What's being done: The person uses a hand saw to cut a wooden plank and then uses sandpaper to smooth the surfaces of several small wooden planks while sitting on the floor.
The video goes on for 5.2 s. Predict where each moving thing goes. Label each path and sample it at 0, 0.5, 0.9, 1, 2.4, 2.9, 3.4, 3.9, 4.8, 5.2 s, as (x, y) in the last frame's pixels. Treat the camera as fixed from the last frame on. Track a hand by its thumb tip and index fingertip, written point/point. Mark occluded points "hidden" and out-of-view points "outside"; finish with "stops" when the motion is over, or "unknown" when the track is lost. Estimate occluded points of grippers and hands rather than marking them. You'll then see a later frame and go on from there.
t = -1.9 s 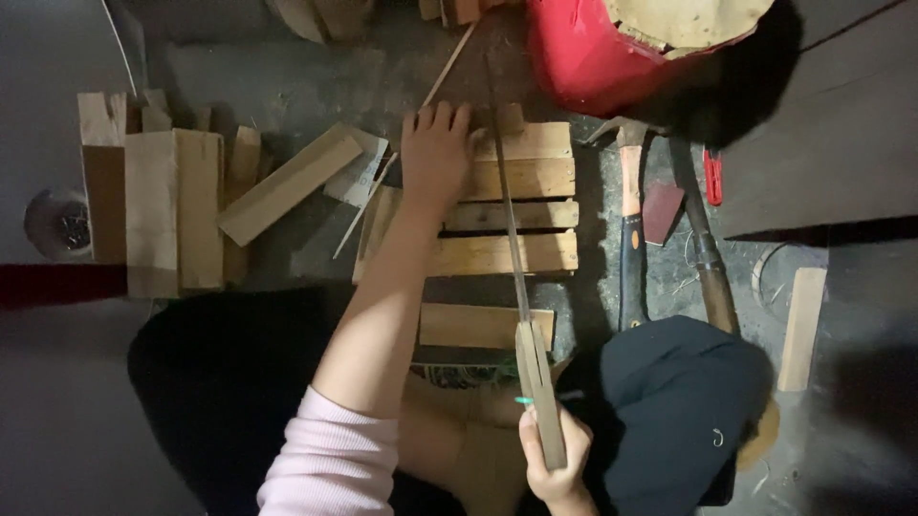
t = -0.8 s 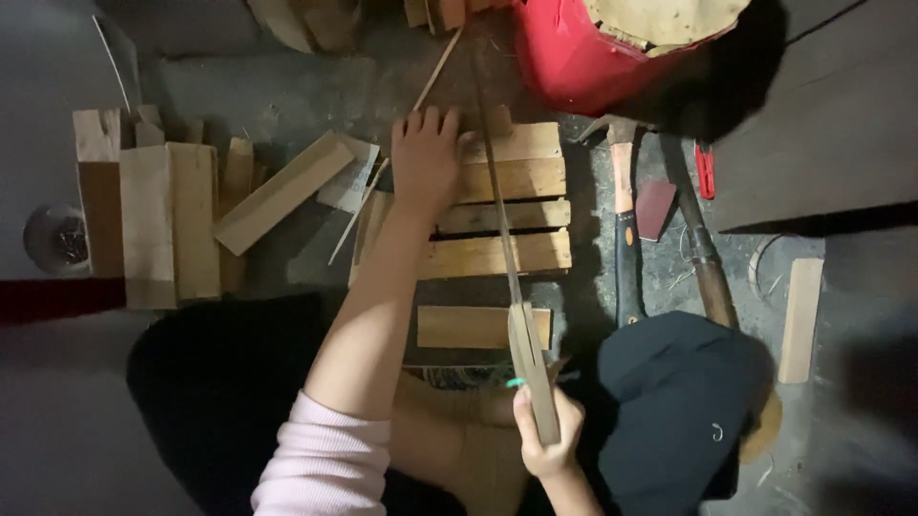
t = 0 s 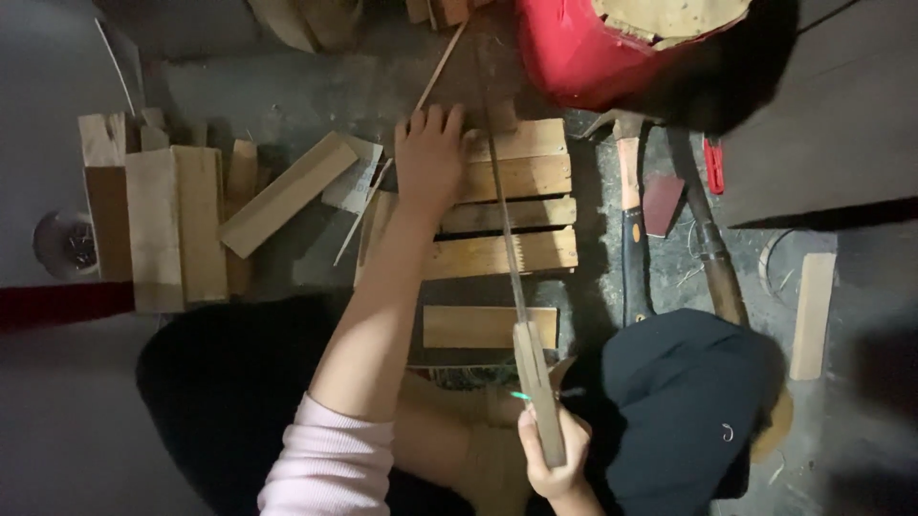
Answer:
hand saw with wooden handle: (518, 294) (515, 282) (515, 285) (512, 264) (521, 273) (569, 280) (557, 278) (552, 273) (547, 259) (541, 262)
short wooden plank: (478, 120) (478, 121) (481, 120) (479, 122) (477, 123) (472, 119) (439, 154) (264, 148) (291, 163) (153, 154)
long wooden plank: (288, 193) (288, 193) (288, 193) (288, 193) (288, 193) (288, 193) (288, 193) (288, 193) (276, 188) (148, 191)
left hand: (467, 138)/(456, 107) (470, 133)/(456, 108) (471, 132)/(457, 106) (471, 131)/(457, 105) (465, 134)/(457, 104) (469, 127)/(451, 101) (420, 166)/(416, 149) (299, 120)/(296, 131) (275, 175)/(264, 156) (188, 196)/(124, 178)
right hand: (527, 421)/(524, 417) (522, 411)/(520, 410) (521, 411)/(520, 409) (516, 385)/(516, 393) (532, 398)/(528, 403) (574, 443)/(579, 450) (565, 432)/(563, 437) (552, 416)/(550, 412) (546, 399)/(547, 396) (540, 399)/(541, 396)

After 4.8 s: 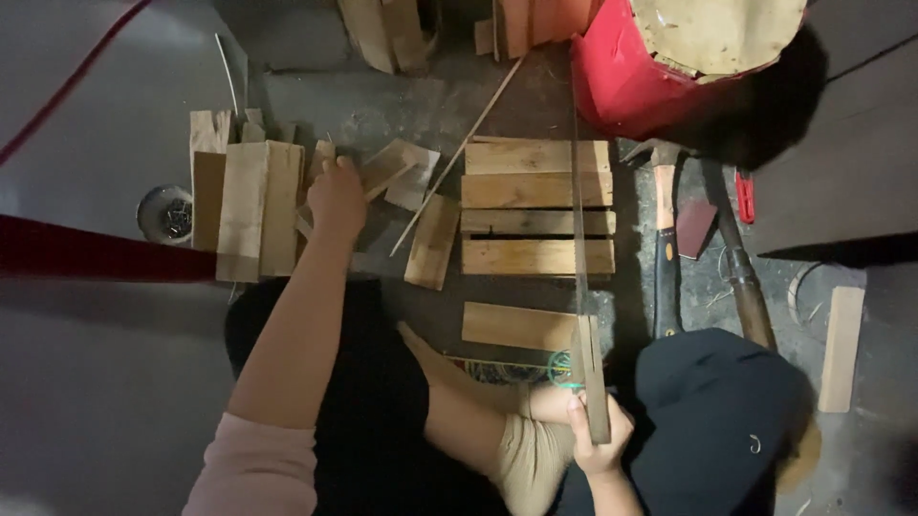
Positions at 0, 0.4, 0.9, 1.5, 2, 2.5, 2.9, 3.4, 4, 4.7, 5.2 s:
hand saw with wooden handle: (582, 275) (577, 278) (577, 280) (581, 275) (593, 263) (629, 242) (801, 271) (793, 246) (779, 255) (760, 248) (760, 248)
short wooden plank: (370, 175) (271, 156) (278, 204) (278, 204) (278, 204) (278, 204) (278, 204) hidden hidden hidden hidden
long wooden plank: (356, 193) (266, 182) (314, 194) stops
short brown wooden plank: (432, 241) (432, 241) (432, 241) (432, 241) (445, 238) (447, 231) (429, 221) (300, 175) (281, 181) (270, 204) (274, 182)
long thin wooden stick: (455, 156) (455, 156) (455, 156) (455, 156) (455, 156) (485, 141) (469, 137) (427, 116) (436, 123) stops
left hand: (347, 188)/(340, 172) (279, 197)/(233, 178) (429, 226)/(403, 207) (378, 192)/(356, 174) (417, 248)/(408, 228) (442, 252)/(412, 216) (419, 241)/(384, 207) (320, 193)/(274, 176) (301, 206)/(245, 168) (374, 218)/(342, 189) (292, 202)/(237, 189)
right hand: (576, 405)/(577, 403) (570, 404)/(571, 401) (569, 405)/(571, 401) (575, 398)/(578, 398) (609, 382)/(616, 397) (686, 336)/(706, 349) (783, 397)/(794, 420) (802, 346)/(816, 353) (799, 362)/(786, 338) (540, 364)/(538, 318) (546, 356)/(549, 307)

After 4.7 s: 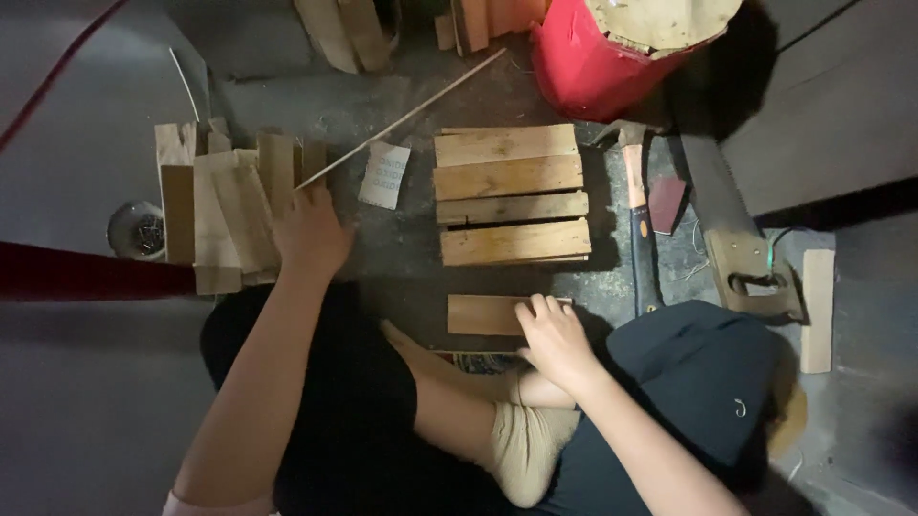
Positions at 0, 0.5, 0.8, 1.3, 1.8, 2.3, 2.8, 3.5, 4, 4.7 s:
short brown wooden plank: (244, 215) (246, 193) (244, 186) (250, 200) (257, 217) stops
smooth light wooden plank: (506, 315) (507, 319) (500, 314) (527, 223) (518, 216) stops
maroon sandpaper with pale printed back: (383, 175) (383, 175) (383, 175) (383, 175) (388, 172) (395, 181) (405, 177) (384, 199) (404, 197) (350, 163)
left hand: (351, 222)/(316, 195) (267, 212)/(209, 202) (275, 213)/(201, 186) (291, 198)/(242, 171) (394, 200)/(365, 190) (381, 196)/(353, 184) (398, 197)/(383, 191) (367, 215)/(347, 212) (398, 197)/(372, 202) (314, 182)/(306, 170)
right hand: (527, 355)/(522, 310) (532, 346)/(532, 298) (518, 341)/(524, 295) (513, 232)/(560, 219) (577, 285)/(582, 285) (569, 279)/(572, 280) (572, 272)/(574, 278) (579, 276)/(575, 278) (582, 278)/(573, 279) (575, 274)/(588, 265)

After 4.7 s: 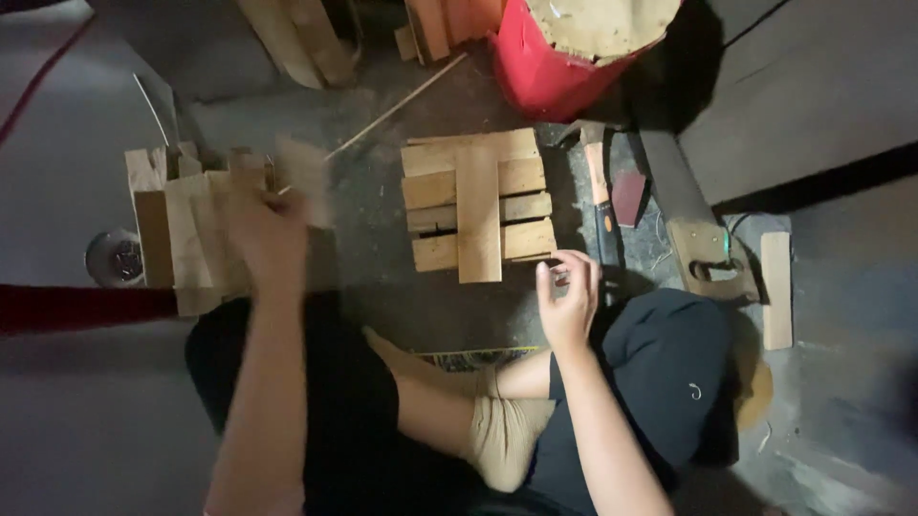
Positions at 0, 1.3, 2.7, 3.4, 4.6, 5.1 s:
smooth light wooden plank: (478, 214) (478, 214) (368, 217) (376, 216) (381, 211) (405, 214)
maroon sandpaper with pale printed back: (301, 175) (575, 233) hidden (561, 275) (602, 216) (552, 239)
left hand: (277, 195)/(268, 183) (482, 269)/(432, 254) (387, 244)/(351, 224) (397, 252)/(360, 226) (402, 234)/(369, 225) (420, 239)/(379, 224)
right hand: (538, 264)/(550, 255) (590, 235)/(600, 245) (535, 304)/(535, 309) (570, 289)/(574, 286) (617, 222)/(618, 223) (561, 242)/(562, 229)

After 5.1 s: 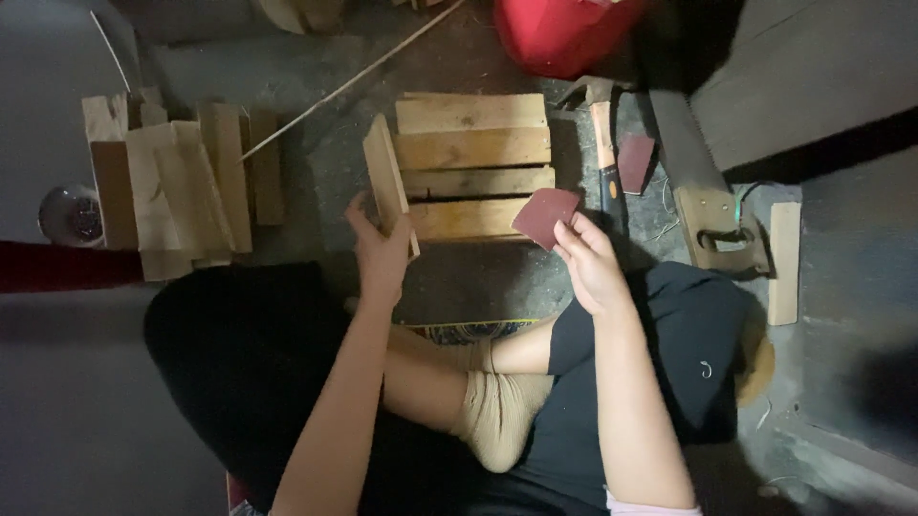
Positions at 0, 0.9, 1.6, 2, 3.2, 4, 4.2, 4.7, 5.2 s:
smooth light wooden plank: (390, 186) (445, 213) (363, 176) (356, 187) (361, 189) (470, 228) (496, 242) (491, 256) (428, 235)
maroon sandpaper with pale printed back: (546, 216) hidden (528, 212) (815, 215) (487, 162) (524, 254) (541, 258) (532, 259) (641, 247)
left hand: (407, 213)/(362, 196) (457, 266)/(423, 218) (405, 234)/(340, 204) (398, 225)/(341, 203) (403, 233)/(349, 208) (490, 291)/(442, 227) (515, 314)/(470, 249) (485, 310)/(476, 300) (438, 280)/(432, 262)
right hand: (556, 219)/(557, 206) (768, 174)/(777, 161) (535, 217)/(541, 216) (796, 191)/(800, 170) (507, 168)/(516, 170) (539, 248)/(535, 239) (580, 229)/(540, 220) (538, 233)/(528, 214) (583, 245)/(628, 200)

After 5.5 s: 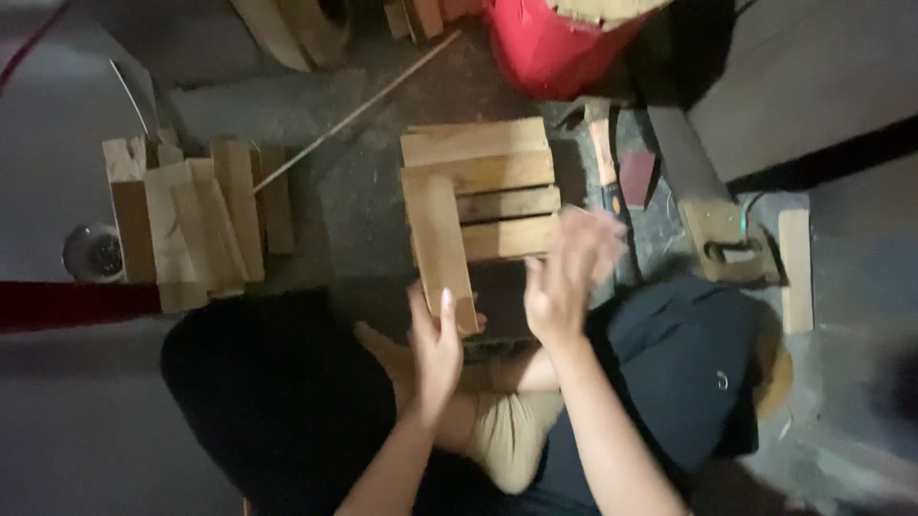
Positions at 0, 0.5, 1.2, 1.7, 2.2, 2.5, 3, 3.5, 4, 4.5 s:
smooth light wooden plank: (439, 251) (460, 254) (503, 263) (499, 262) (517, 261) (521, 264) (521, 259) (520, 264) (539, 268) (548, 266)
maroon sandpaper with pale printed back: (591, 247) (562, 239) (537, 256) (531, 265) (529, 253) (525, 252) stops
left hand: (442, 294)/(436, 275) (457, 295)/(449, 271) (496, 308)/(489, 283) (492, 306)/(489, 280) (502, 310)/(494, 283) (506, 314)/(501, 284) (504, 312)/(504, 282) (504, 316)/(502, 287) (507, 322)/(510, 289) (508, 326)/(512, 287)
right hand: (525, 260)/(559, 214) (585, 234)/(575, 222) (560, 239)/(529, 221) (547, 249)/(525, 233) (552, 243)/(528, 219) (561, 243)/(528, 209) (570, 247)/(537, 208) (570, 251)/(529, 211) (582, 253)/(542, 211) (582, 263)/(537, 220)

